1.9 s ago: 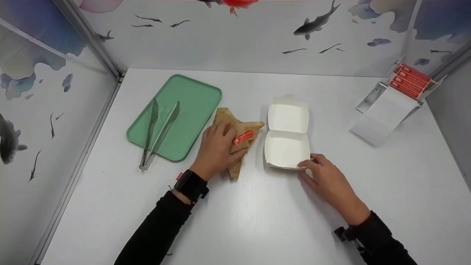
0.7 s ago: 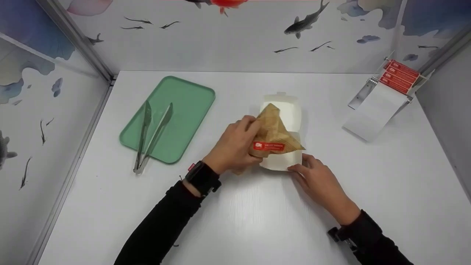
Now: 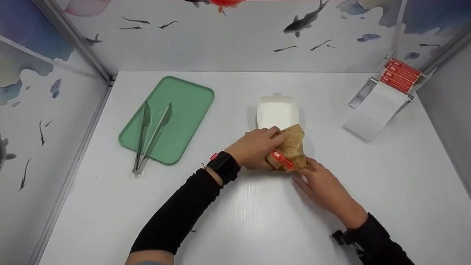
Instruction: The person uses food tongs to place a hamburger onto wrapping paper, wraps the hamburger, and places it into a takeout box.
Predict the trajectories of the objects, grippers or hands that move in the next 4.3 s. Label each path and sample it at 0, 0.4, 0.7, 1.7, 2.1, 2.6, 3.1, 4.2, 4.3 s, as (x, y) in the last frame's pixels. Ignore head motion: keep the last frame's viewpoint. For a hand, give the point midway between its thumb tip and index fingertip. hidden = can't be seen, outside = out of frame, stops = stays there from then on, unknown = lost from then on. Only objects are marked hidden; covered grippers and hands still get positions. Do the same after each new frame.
right hand: (297, 175) (304, 170) (296, 165) (299, 165) (300, 163) (299, 163) (304, 149) (298, 144) (297, 145)

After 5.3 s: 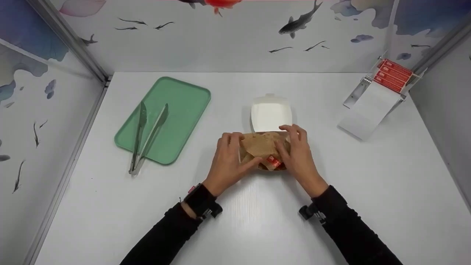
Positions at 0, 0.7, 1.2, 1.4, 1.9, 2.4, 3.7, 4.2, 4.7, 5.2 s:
left hand: (257, 151) (260, 167) (265, 167) (262, 166) (260, 167) (255, 161) (257, 145) (257, 145) (255, 145) (257, 150)
right hand: (280, 136) (267, 148) (268, 151) stops

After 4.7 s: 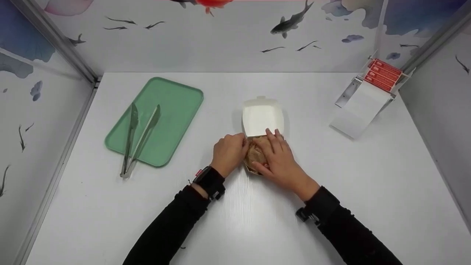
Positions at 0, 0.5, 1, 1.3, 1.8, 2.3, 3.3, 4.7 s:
left hand: (249, 145) (250, 151) (251, 161) (251, 154) (255, 149) (255, 149) (252, 164) (247, 161)
right hand: (258, 152) (258, 152) (257, 152) (257, 153) (258, 154) (267, 145) (276, 156) (273, 159)

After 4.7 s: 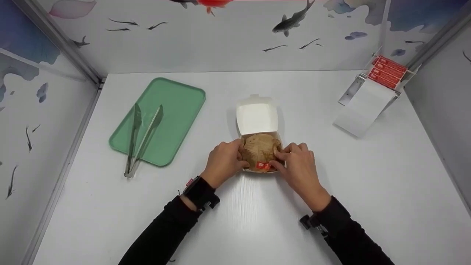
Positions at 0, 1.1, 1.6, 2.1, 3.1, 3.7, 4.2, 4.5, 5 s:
left hand: (250, 161) (249, 154) (260, 155) (261, 155) (261, 152) (263, 144) stops
right hand: (275, 158) (276, 158) (281, 143) (289, 109) (275, 126) (272, 138) (270, 148) (276, 149) (276, 143)

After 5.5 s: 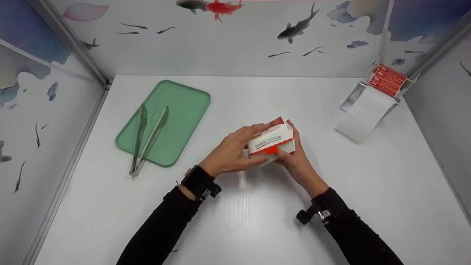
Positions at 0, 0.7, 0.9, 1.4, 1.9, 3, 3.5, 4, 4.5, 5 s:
red and white clamshell takeout box: (270, 142) (271, 142) (270, 141) (269, 141) (269, 141) (269, 141) (270, 139) (264, 138) (263, 136) (262, 134)
left hand: (272, 142) (270, 135) (271, 136) (270, 135) (270, 135) (269, 135) (274, 139) (264, 145) (259, 142) (246, 139)

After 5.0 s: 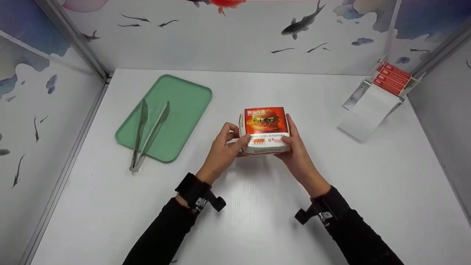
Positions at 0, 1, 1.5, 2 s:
left hand: (249, 136) (246, 125) (248, 125) (252, 133)
right hand: (288, 127) (282, 123) (279, 120) (279, 124)

